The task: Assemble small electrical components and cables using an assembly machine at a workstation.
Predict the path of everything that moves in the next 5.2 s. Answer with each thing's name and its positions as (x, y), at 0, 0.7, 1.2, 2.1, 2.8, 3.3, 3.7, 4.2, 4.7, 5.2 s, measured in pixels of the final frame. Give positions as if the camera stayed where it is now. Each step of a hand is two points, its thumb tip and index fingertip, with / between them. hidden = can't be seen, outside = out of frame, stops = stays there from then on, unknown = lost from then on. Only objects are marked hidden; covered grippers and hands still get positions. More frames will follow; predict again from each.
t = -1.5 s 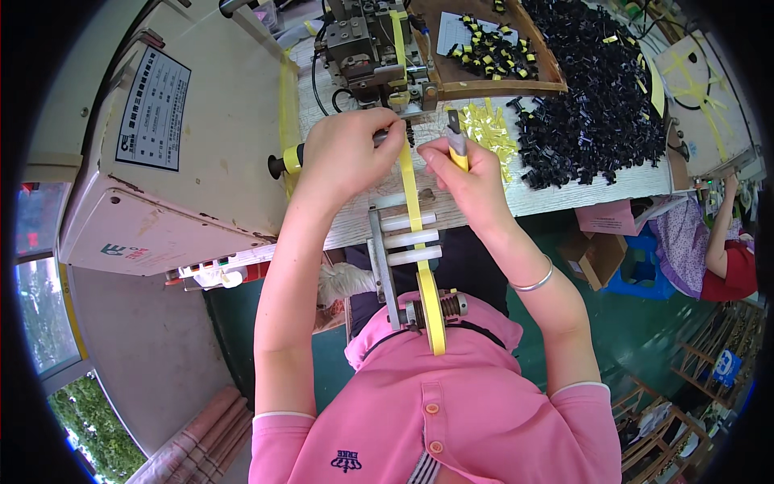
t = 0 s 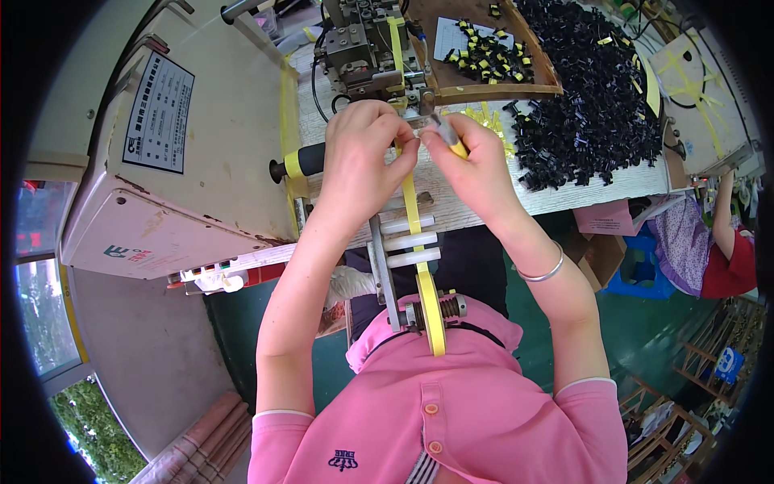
yellow utility knife: (451, 139) (429, 194) (422, 201) (423, 156) (451, 157) (497, 74) (494, 97) (466, 129) (441, 130) (454, 66)
black-handled winding spindle: (310, 160) (310, 163) (305, 165) (304, 161) (297, 166) (359, 154) (363, 150) (312, 160) (297, 162) (305, 160)
left hand: (406, 146)/(400, 139) (398, 151)/(391, 145) (389, 145)/(375, 144) (403, 172)/(400, 129) (391, 154)/(389, 137) (361, 161)/(359, 140) (364, 158)/(361, 139) (415, 151)/(403, 127) (394, 151)/(384, 125) (397, 149)/(391, 134)
right hand: (425, 137)/(431, 135) (416, 173)/(412, 194) (414, 166)/(403, 191) (449, 167)/(447, 156) (430, 162)/(439, 143) (486, 80)/(487, 59) (516, 103)/(509, 101) (431, 128)/(428, 126) (407, 139)/(409, 140) (420, 70)/(423, 77)

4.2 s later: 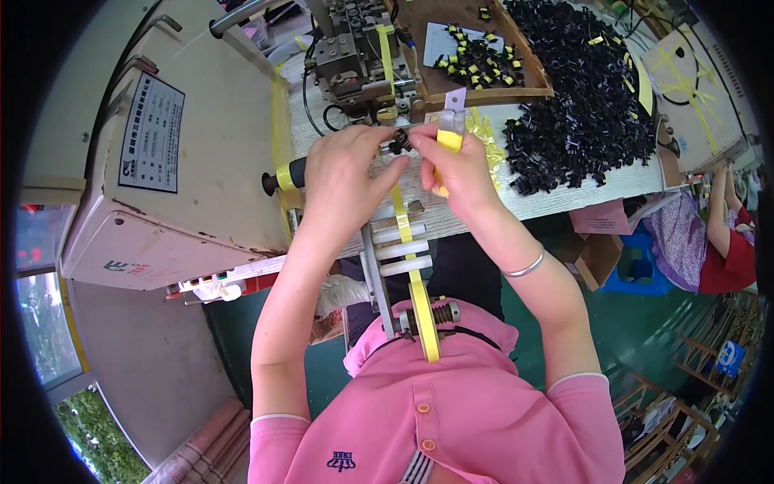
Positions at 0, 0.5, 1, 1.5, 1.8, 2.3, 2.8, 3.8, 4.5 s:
yellow utility knife: (450, 137) (425, 139) (437, 74) (410, 53) (396, 53) (427, 134) (434, 149) (421, 128) (434, 127)
small black plastic bobbin: (400, 142) (388, 146) (386, 149) (367, 152) (359, 152) (392, 148) stops
black-handled winding spindle: (299, 173) (286, 176) (293, 173) (282, 177) (277, 179) (295, 172) stops
left hand: (399, 161)/(387, 138) (379, 162)/(369, 136) (382, 159)/(376, 145) (366, 161)/(359, 149) (359, 163)/(353, 150) (384, 159)/(378, 147) (383, 158)/(375, 144) (382, 149)/(375, 143) (383, 155)/(380, 146)
right hand: (414, 137)/(412, 135) (392, 149)/(394, 149) (403, 80)/(407, 86) (375, 36)/(370, 42) (363, 53)/(360, 60) (400, 121)/(397, 122) (404, 152)/(404, 156) (390, 129)/(401, 125) (405, 132)/(415, 131)

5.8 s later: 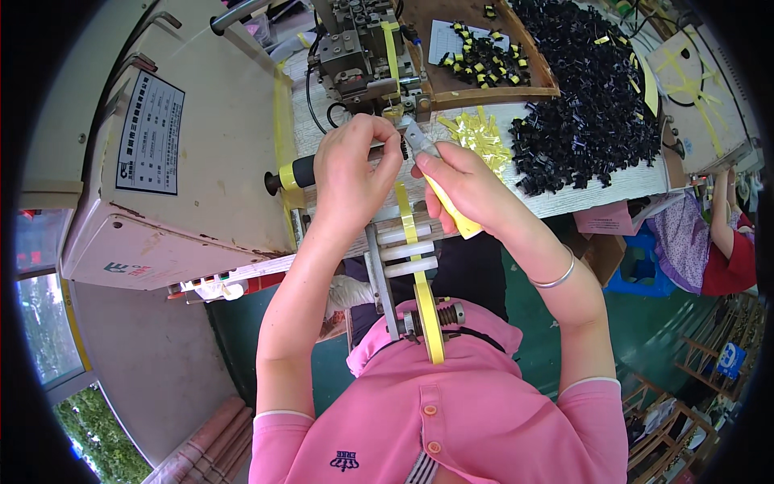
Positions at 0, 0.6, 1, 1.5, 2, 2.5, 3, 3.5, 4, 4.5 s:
yellow utility knife: (438, 179) (437, 175) (463, 145) (468, 162) (438, 171) (449, 154) (429, 161) (415, 113) (411, 133) (420, 124)
black-handled winding spindle: (306, 171) (306, 169) (327, 163) (327, 163) (327, 163) (327, 163) (307, 167) (305, 168) stops
left hand: (396, 143)/(386, 138) (395, 150)/(382, 148) (372, 208)/(358, 224) (402, 194)/(399, 201) (403, 194)/(404, 197) (394, 130)/(387, 125) (389, 174)/(391, 166) (389, 176)/(391, 169) (387, 177)/(387, 170) (385, 164)/(380, 156)
right hand: (417, 155)/(415, 177) (412, 146)/(414, 172) (438, 147)/(440, 152) (434, 167)/(433, 168) (408, 180)/(407, 166) (425, 153)/(429, 150) (413, 160)/(408, 151) (392, 136)/(395, 134) (406, 138)/(408, 123) (392, 138)/(394, 136)

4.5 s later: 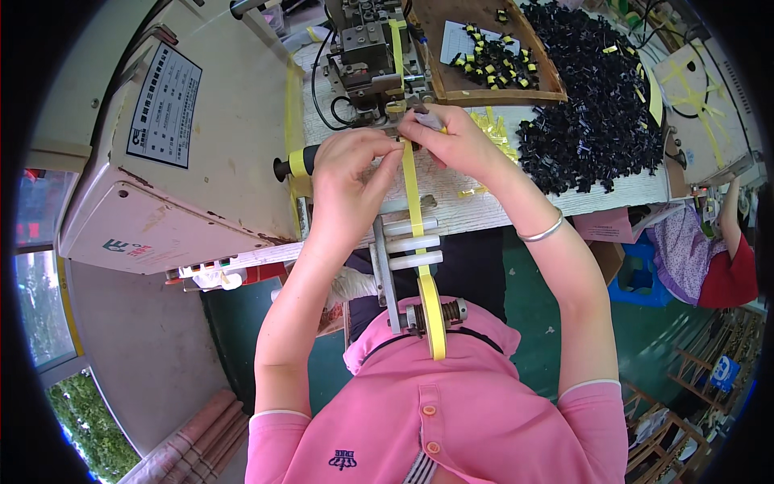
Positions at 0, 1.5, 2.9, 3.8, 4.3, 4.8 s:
yellow utility knife: (431, 121) (462, 125) (453, 135) (450, 139) (436, 186) (427, 191)
left hand: (396, 157)/(391, 149) (405, 142)/(400, 135) (398, 153)/(399, 141) (402, 148)/(397, 142) stops
right hand: (403, 133)/(404, 132) (426, 129)/(427, 130) (425, 136)/(432, 140) (441, 141)/(447, 130) (421, 172)/(420, 193) (412, 173)/(413, 196)

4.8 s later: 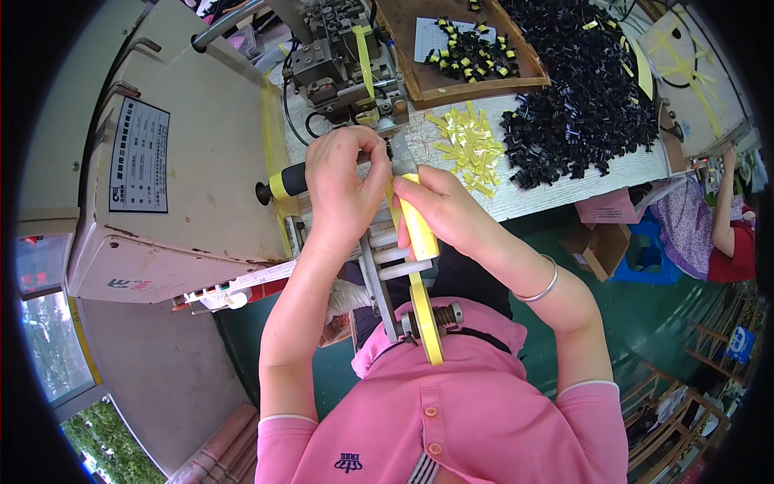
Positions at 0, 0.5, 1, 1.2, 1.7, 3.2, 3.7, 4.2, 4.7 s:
yellow utility knife: (410, 196) (405, 204) (392, 192) (399, 190) (502, 194) (536, 120) (515, 143) (467, 165) (464, 172)
black-handled winding spindle: (295, 180) (285, 183) (288, 182) (287, 183) (315, 172) stops
short yellow tape strip: hidden hidden hidden hidden hidden hidden (450, 166) (424, 187) (415, 184)
left hand: (378, 151)/(373, 149) (365, 143)/(359, 138) (376, 150)/(371, 145) (373, 152)/(370, 145) (339, 191)/(340, 182) (418, 202)/(421, 190) (430, 178)/(432, 160) (410, 179)/(410, 176) (405, 180)/(404, 177)
right hand: (392, 180)/(397, 203) (386, 180)/(390, 202) (377, 170)/(374, 190) (384, 164)/(380, 183) (489, 197)/(498, 189) (513, 126)/(510, 113) (478, 165)/(469, 158) (437, 180)/(435, 170) (424, 192)/(420, 185)

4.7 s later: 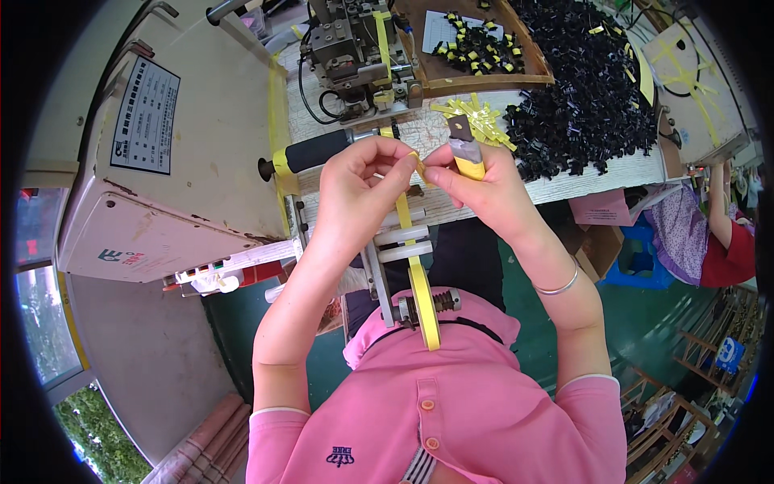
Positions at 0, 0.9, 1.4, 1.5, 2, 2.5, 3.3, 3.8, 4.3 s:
yellow utility knife: (468, 157) (459, 156) (426, 152) (426, 151) (429, 152) (448, 139) (429, 137) (434, 138) (441, 169)
black-handled winding spindle: (318, 151) (318, 151) (291, 157) (290, 156) (290, 157) (288, 158) (290, 156) (290, 157) (297, 156)
left hand: (411, 161)/(409, 160) (359, 123)/(356, 117) (366, 151)/(381, 122) (366, 151)/(381, 122) (377, 147)/(382, 124) (383, 129)/(381, 127) (385, 133)/(380, 134) (384, 137)/(377, 125) (387, 139)/(383, 132)
right hand: (428, 175)/(424, 169) (420, 173)/(419, 172) (396, 163)/(393, 161) (395, 161)/(392, 158) (397, 160)/(393, 156) (410, 148)/(407, 144) (409, 130)/(413, 131) (409, 136)/(415, 137) (433, 159)/(422, 172)

